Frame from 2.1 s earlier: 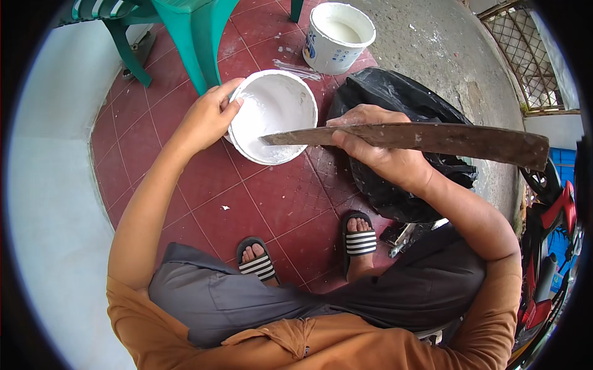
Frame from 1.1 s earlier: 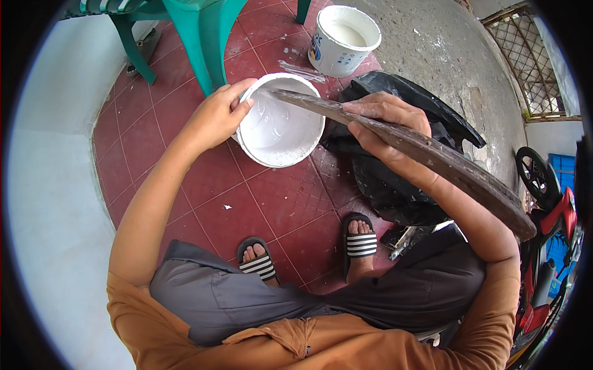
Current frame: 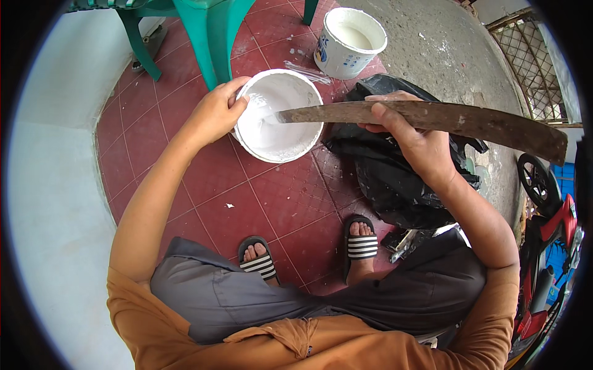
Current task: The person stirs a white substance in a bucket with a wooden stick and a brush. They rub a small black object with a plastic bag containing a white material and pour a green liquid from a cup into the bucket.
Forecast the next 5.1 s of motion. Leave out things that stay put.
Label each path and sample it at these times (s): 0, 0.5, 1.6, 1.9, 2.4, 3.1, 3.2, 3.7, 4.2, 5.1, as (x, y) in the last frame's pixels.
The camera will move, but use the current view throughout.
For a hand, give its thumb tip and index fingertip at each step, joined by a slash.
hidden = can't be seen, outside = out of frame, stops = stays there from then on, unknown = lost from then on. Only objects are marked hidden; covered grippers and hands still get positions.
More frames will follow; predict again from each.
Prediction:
white paint bucket: (277, 116) (276, 107) (288, 103) (287, 99) (284, 105) (289, 104) (291, 105) (290, 102) (293, 105) (294, 106)
long wooden stick: (422, 116) (429, 102) (394, 157) (405, 138) (381, 162) (394, 157) (399, 156) (378, 171) (405, 163) (418, 137)
left hand: (249, 98)/(249, 78) (240, 113)/(233, 92) (251, 115)/(242, 92) (251, 113)/(242, 91) (249, 116)/(237, 95) (259, 118)/(245, 94) (261, 120)/(247, 96) (270, 119)/(251, 95) (273, 122)/(255, 97) (270, 121)/(256, 98)
right hand: (375, 110)/(369, 106) (389, 93)/(383, 88) (350, 148)/(343, 127) (363, 130)/(357, 107) (349, 156)/(340, 134) (359, 145)/(351, 124) (360, 143)/(353, 122) (357, 164)/(340, 135) (355, 155)/(351, 138) (365, 128)/(361, 114)

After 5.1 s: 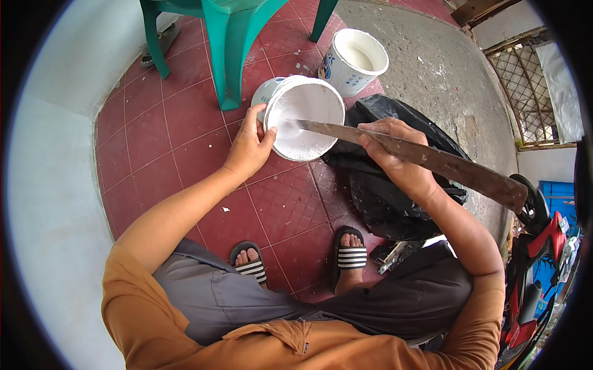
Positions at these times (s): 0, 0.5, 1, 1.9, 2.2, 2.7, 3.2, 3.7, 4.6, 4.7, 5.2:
long wooden stick: (412, 153) (404, 163) (400, 147) (415, 159) (408, 159) (420, 158) (423, 167) (412, 170) (439, 132) (441, 130) (437, 134)
left hand: (275, 130)/(264, 106) (272, 128)/(260, 105) (264, 124)/(255, 102) (258, 119)/(248, 99) (263, 118)/(251, 98) (273, 120)/(261, 97) (285, 122)/(277, 96) (283, 124)/(276, 98) (265, 112)/(257, 95) (264, 115)/(256, 97) (265, 126)/(261, 113)
right hand: (366, 142)/(363, 130) (348, 151)/(348, 140) (349, 132)/(351, 119) (361, 147)/(361, 129) (362, 141)/(362, 126) (374, 142)/(372, 121) (379, 154)/(378, 134) (368, 157)/(366, 140) (391, 120)/(392, 114) (393, 117)/(394, 114) (383, 123)/(384, 116)

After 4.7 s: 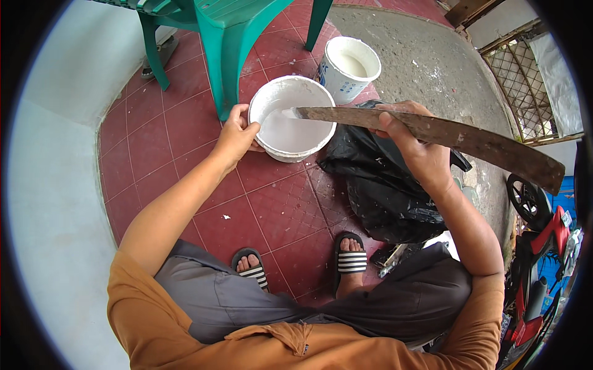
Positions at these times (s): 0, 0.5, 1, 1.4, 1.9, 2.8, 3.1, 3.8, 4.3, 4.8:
white paint bucket: (292, 118) (292, 130) (293, 131) (293, 132) (293, 129) (288, 126) (290, 126) stops
long wooden stick: (429, 129) (425, 134) (420, 143) (428, 127) (428, 117) (400, 87) (408, 70) (399, 64) (335, 42) (283, 29)
left hand: (260, 124)/(252, 107) (261, 135)/(257, 122) (263, 135)/(258, 122) (264, 136)/(258, 122) (262, 135)/(255, 119) (257, 132)/(250, 117) (259, 132)/(252, 117) (261, 125)/(253, 113) (308, 87)/(302, 61) (298, 65)/(289, 63)
right hand: (381, 121)/(382, 118) (370, 127)/(372, 120) (365, 131)/(364, 120) (378, 121)/(380, 119) (391, 111)/(390, 111) (372, 84)/(369, 86) (385, 66)/(380, 71) (377, 59)/(372, 67) (328, 45)/(331, 45) (496, 123)/(487, 123)

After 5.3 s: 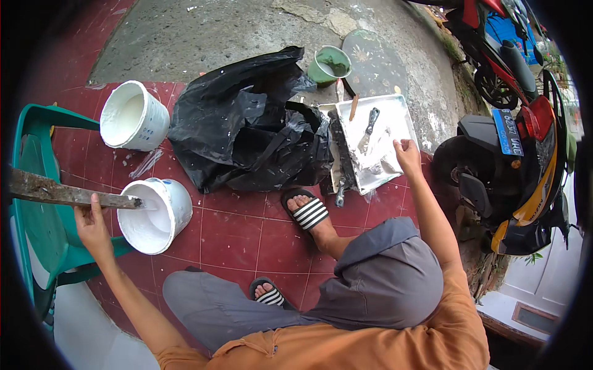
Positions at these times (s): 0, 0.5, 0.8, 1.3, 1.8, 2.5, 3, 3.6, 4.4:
long wooden stick: (76, 196) (53, 182) (46, 177) (52, 160) (55, 149) (82, 138) (61, 162) (79, 191) (57, 203)
paintbrush: (389, 168) (389, 168) (389, 168) (389, 168) (389, 168) (389, 168) (389, 168) (389, 168) (355, 109)
left hand: (94, 195)/(92, 192) (73, 186)/(71, 183) (67, 179)/(66, 177) (57, 153)/(58, 153) (60, 142)/(61, 143) (95, 143)/(91, 142) (88, 173)/(82, 173) (77, 187)/(73, 185) (71, 201)/(69, 196)
right hand: (396, 140)/(405, 141) (384, 134)/(398, 136) (386, 133)/(398, 134) (388, 133)/(398, 135) (389, 132)/(399, 134) (390, 128)/(402, 130) (396, 128)/(409, 125) (424, 143)/(427, 146) (396, 132)/(389, 115)

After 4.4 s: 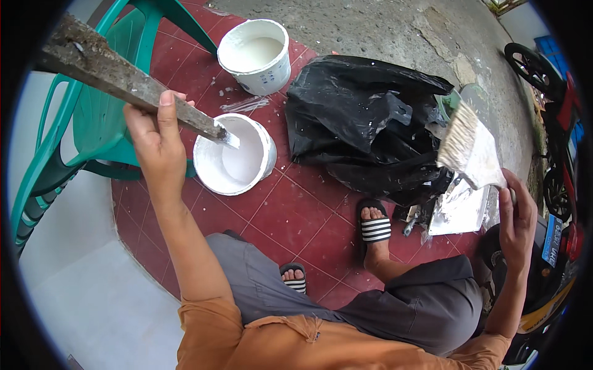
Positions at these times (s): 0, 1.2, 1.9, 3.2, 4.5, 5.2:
long wooden stick: (139, 90) (105, 124) (113, 136) (107, 140) (103, 154) (96, 178)
paintbrush: (477, 157) (235, 146) (232, 153) (241, 143) (240, 145) (246, 144)
left hand: (162, 96)/(157, 91) (139, 122)/(130, 121) (142, 118)/(125, 129) (115, 136)/(117, 129) (119, 129)/(106, 147) (97, 149)/(80, 164)
right hand: (497, 192)/(496, 175) (251, 148)/(259, 142) (248, 153)/(259, 151) (257, 146)/(266, 142) (253, 146)/(264, 147) (257, 150)/(267, 148)

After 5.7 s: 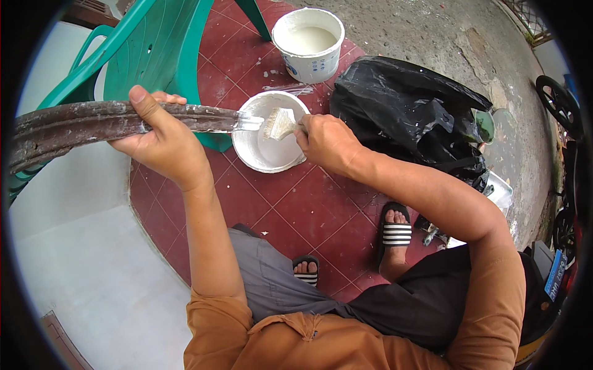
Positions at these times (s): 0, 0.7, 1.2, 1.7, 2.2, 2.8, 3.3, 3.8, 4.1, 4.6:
long wooden stick: (139, 118) (147, 105) (162, 67) (163, 80) hidden (488, 261) (462, 239) (464, 232) stops
paintbrush: (288, 125) (280, 123) (285, 113) (286, 127) (278, 139) (314, 154) (333, 151) (335, 144) (339, 145) (331, 146)
clear plastic bag with white material: hidden hidden hidden (473, 224) (473, 224) (473, 224) (473, 224) (487, 209) (485, 205) (504, 196)
left hand: (143, 85)/(117, 101) (168, 74)/(130, 86) (185, 38)/(151, 54) (152, 36)/(123, 61) unknown
right hand: (300, 132)/(308, 132) (298, 130)/(306, 133) (302, 124)/(311, 124) (294, 141)/(299, 138) (279, 157)/(284, 157) (317, 174)/(318, 166) (334, 174)/(334, 158) (334, 166)/(335, 151) (336, 169)/(338, 158) (328, 170)/(332, 160)

